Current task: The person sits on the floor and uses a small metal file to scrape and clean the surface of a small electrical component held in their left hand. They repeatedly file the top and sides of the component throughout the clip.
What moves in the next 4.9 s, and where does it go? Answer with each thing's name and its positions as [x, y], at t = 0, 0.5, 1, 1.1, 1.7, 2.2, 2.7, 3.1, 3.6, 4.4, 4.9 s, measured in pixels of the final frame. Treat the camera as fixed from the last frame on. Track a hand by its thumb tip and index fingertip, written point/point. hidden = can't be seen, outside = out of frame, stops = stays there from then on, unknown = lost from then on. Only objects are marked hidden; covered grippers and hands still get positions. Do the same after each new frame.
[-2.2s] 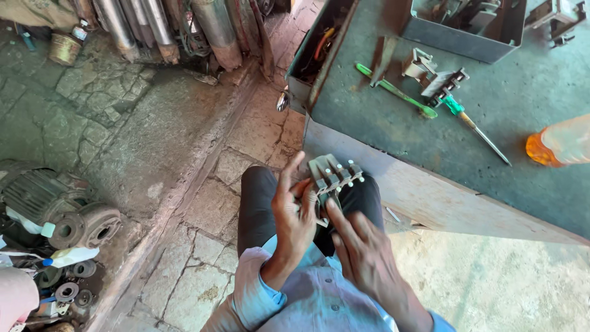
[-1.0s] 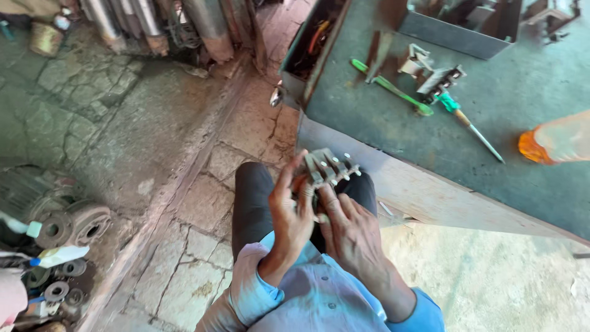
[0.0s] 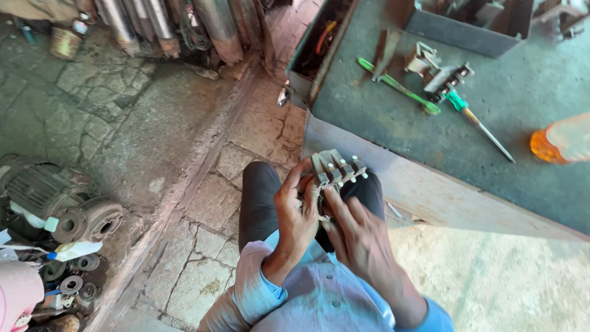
small flat metal file: hidden [330, 210] [331, 210] [329, 208] [336, 213] [338, 219] [329, 205] [330, 212] [325, 208] [326, 207] [333, 207]
left hand: [317, 180]/[313, 161] [311, 174]/[310, 157] [314, 183]/[314, 170] [309, 178]/[308, 163] [320, 183]/[320, 171] [322, 183]/[322, 170] [318, 178]/[316, 164] [314, 174]/[314, 158] [314, 178]/[314, 163] stops
right hand: [330, 234]/[333, 200] [329, 230]/[332, 190] [333, 237]/[334, 202] [337, 243]/[338, 210] [354, 235]/[351, 205] [338, 229]/[340, 198] [337, 229]/[335, 194] [328, 223]/[330, 190] [326, 223]/[329, 197] [327, 216]/[330, 195] [326, 213]/[333, 196]

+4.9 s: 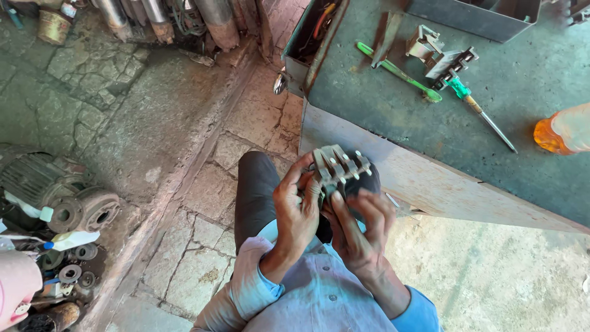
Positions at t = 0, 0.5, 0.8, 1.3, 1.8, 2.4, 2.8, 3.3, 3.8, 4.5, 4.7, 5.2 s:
grey electrical contact block with metal prongs: [336, 172] [346, 171] [344, 161] [336, 170] [353, 172] [352, 168] [350, 166] [350, 168] [358, 170] [345, 171] [353, 171] [345, 172]
small flat metal file: [333, 203] [348, 201] [349, 192] [345, 197] [351, 204] [345, 204] [342, 202] [346, 214] [340, 183] [337, 212] [334, 180] [422, 216]
left hand: [318, 173]/[318, 156] [323, 174]/[324, 158] [329, 167]/[330, 153] [324, 175]/[324, 162] [330, 175]/[331, 159] [336, 172]/[331, 148] [332, 171]/[334, 157] [327, 176]/[322, 145] [328, 180]/[319, 148] [318, 176]/[308, 145] [321, 183]/[312, 153] [323, 176]/[320, 148]
right hand: [326, 209]/[333, 192] [335, 206]/[351, 196] [345, 210]/[359, 188] [339, 212]/[355, 195] [342, 209]/[353, 201] [343, 211]/[351, 195] [341, 212]/[348, 192] [343, 210]/[342, 179] [337, 214]/[335, 196] [336, 212]/[335, 184] [333, 211]/[334, 193] [438, 223]/[416, 214]

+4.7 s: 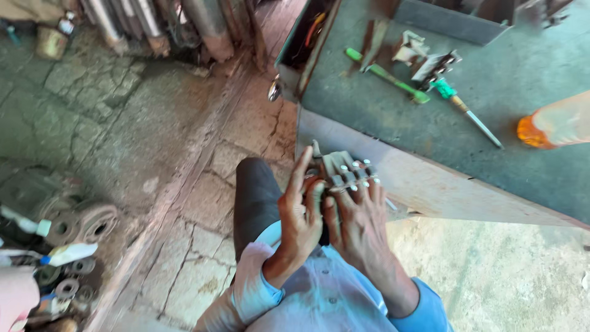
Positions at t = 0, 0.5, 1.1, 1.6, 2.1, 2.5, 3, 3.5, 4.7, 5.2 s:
grey electrical contact block with metal prongs: [345, 173] [338, 175] [342, 172] [342, 166] [327, 166] [329, 167] [329, 170] [323, 161] [319, 167] [322, 167]
small flat metal file: [327, 183] [414, 216] [368, 212] [338, 213] [333, 225] [334, 224] [327, 220] [325, 213] [372, 199] [323, 211]
left hand: [314, 186]/[306, 156] [317, 179]/[314, 151] [320, 178]/[317, 151] [319, 175]/[319, 156] [308, 171]/[311, 156] [307, 174]/[309, 163] [308, 178]/[311, 165] [298, 176]/[298, 161] [301, 176]/[299, 156] [300, 175]/[300, 157]
right hand: [327, 212]/[328, 195] [429, 222]/[408, 214] [372, 221]/[370, 201] [334, 222]/[334, 191] [332, 220]/[328, 187] [330, 227]/[327, 195] [326, 223]/[325, 190] [322, 228]/[319, 194] [390, 204]/[363, 205] [320, 210]/[320, 184]

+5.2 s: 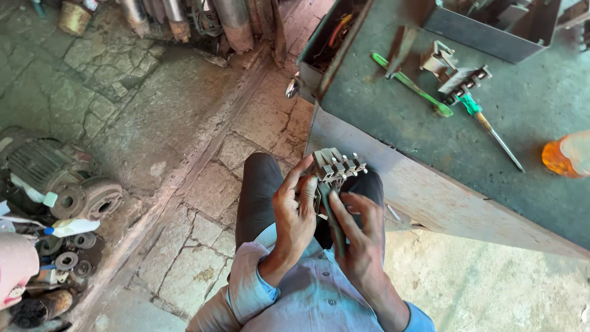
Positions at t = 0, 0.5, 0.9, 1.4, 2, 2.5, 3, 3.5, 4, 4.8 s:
small flat metal file: [333, 216] [331, 217] [323, 198] [330, 213] [325, 210] [328, 218] [321, 187] [330, 221] [318, 188] [327, 218]
left hand: [312, 177]/[313, 158] [305, 177]/[305, 156] [306, 178]/[305, 157] [305, 171]/[304, 148] [306, 178]/[306, 156] [307, 178]/[304, 153] [310, 181]/[296, 151] stops

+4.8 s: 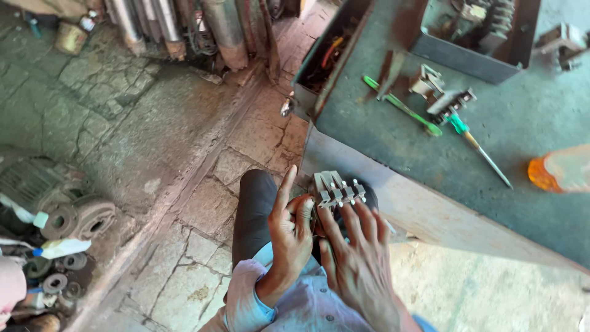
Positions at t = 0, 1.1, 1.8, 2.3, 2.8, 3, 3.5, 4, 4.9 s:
small flat metal file: [324, 235] [311, 202] [317, 208] [314, 201] [320, 237] [313, 204] [325, 242] [316, 221] [380, 229]
left hand: [307, 198]/[293, 169] [304, 197]/[287, 165] [311, 200]/[292, 164] [311, 201]/[290, 164] [305, 199]/[283, 168] [309, 201]/[286, 168] [309, 198]/[285, 166] [304, 197]/[283, 166] [306, 192]/[283, 161]
right hand: [322, 231]/[324, 195] [315, 228]/[316, 208] [322, 229]/[322, 202] [320, 231]/[319, 213] [322, 237]/[322, 200] [322, 233]/[322, 204] [329, 244]/[327, 203] [315, 242]/[315, 204] [380, 232]/[374, 225]

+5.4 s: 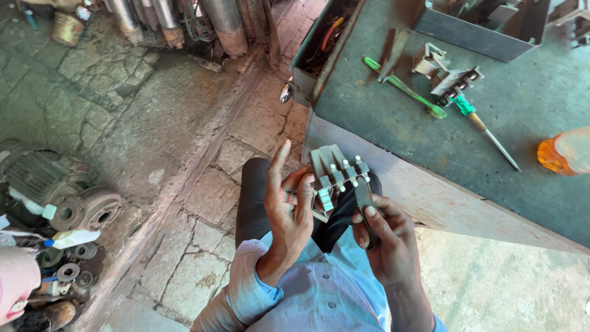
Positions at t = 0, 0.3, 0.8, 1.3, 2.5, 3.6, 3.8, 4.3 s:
small flat metal file: [366, 207] [352, 223] [356, 214] [336, 228] [320, 208] [322, 214] [322, 207] [328, 220]
left hand: [308, 178]/[287, 147] [318, 180]/[294, 148] [307, 176]/[283, 146] [315, 181]/[291, 150] [303, 180]/[284, 151] [302, 178]/[287, 150] [307, 182]/[295, 154] [309, 183]/[298, 157]
right hand: [372, 214]/[365, 202] [348, 219]/[345, 195] [356, 217]/[352, 193] [332, 231]/[334, 199] [331, 237]/[328, 196] [327, 241]/[329, 195] [327, 245]/[333, 199] [335, 246]/[335, 204]

